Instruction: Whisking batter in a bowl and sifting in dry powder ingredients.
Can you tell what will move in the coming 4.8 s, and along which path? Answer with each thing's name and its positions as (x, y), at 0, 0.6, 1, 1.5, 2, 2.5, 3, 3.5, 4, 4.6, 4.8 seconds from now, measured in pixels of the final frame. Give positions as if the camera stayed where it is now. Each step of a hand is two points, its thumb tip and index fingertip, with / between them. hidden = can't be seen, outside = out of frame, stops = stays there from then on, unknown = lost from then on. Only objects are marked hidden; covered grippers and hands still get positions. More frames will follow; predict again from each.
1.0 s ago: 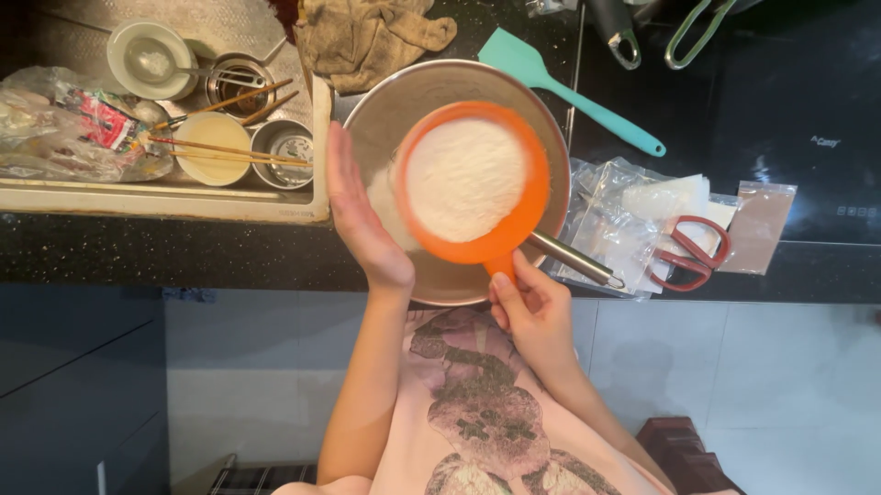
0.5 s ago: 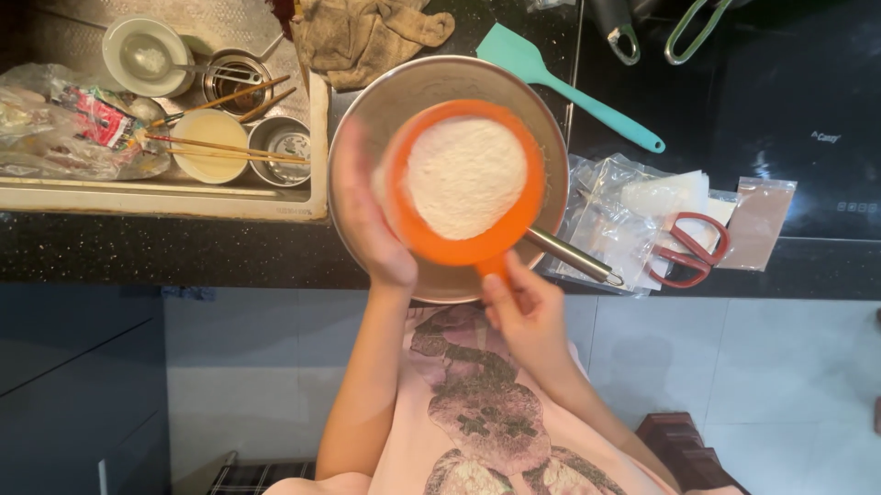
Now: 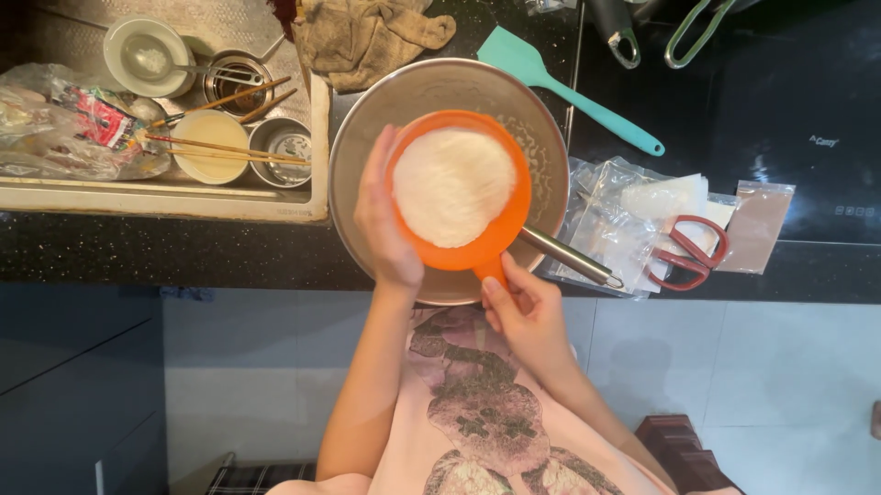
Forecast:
orange plastic sieve: (458, 190) (487, 178) (467, 193) (480, 188) (477, 185) (455, 196) (448, 199) (454, 196) (468, 189) (448, 200) (443, 204)
left hand: (372, 186)/(384, 133) (353, 188)/(345, 126) (359, 191)/(359, 133) (349, 194)/(350, 130) (357, 187)/(352, 128) (367, 185)/(389, 137) (363, 189)/(383, 141) (349, 192)/(357, 138) (340, 192)/(335, 130) (344, 198)/(362, 139) (351, 202)/(387, 147)
right hand: (487, 283)/(483, 253) (502, 278)/(501, 248) (494, 286)/(491, 257) (496, 286)/(497, 253) (497, 282)/(490, 267) (490, 282)/(486, 265) (484, 289)/(484, 260) (486, 287)/(484, 257) (494, 283)/(489, 264) (483, 287)/(478, 257) (482, 292)/(477, 277)

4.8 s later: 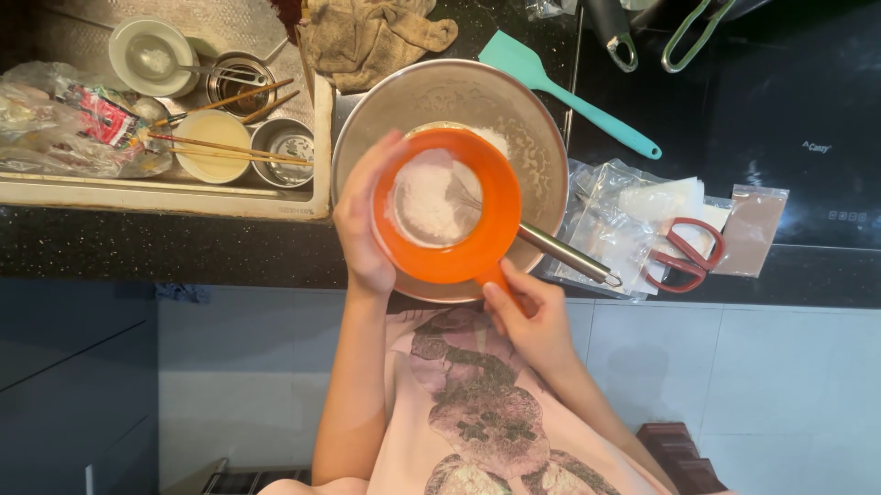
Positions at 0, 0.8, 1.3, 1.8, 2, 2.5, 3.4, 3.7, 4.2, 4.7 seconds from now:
orange plastic sieve: (446, 205) (469, 192) (448, 208) (446, 207) (449, 208) (448, 208) (487, 186) (459, 208) (504, 161) (477, 169)
left hand: (357, 198)/(392, 146) (350, 197)/(323, 125) (363, 196)/(357, 120) (361, 199)/(371, 133) (367, 199)/(371, 125) (360, 199)/(361, 129) (351, 194)/(319, 124) (389, 204)/(376, 136) (476, 295)/(474, 302) (447, 265)/(462, 268)
right hand: (484, 293)/(478, 278) (501, 283)/(493, 263) (490, 287)/(483, 278) (482, 297)/(475, 287) (482, 296)/(476, 280) (485, 298)/(476, 288) (500, 290)/(493, 281) (485, 304)/(476, 291) (509, 295)/(498, 257) (663, 291)/(642, 285)

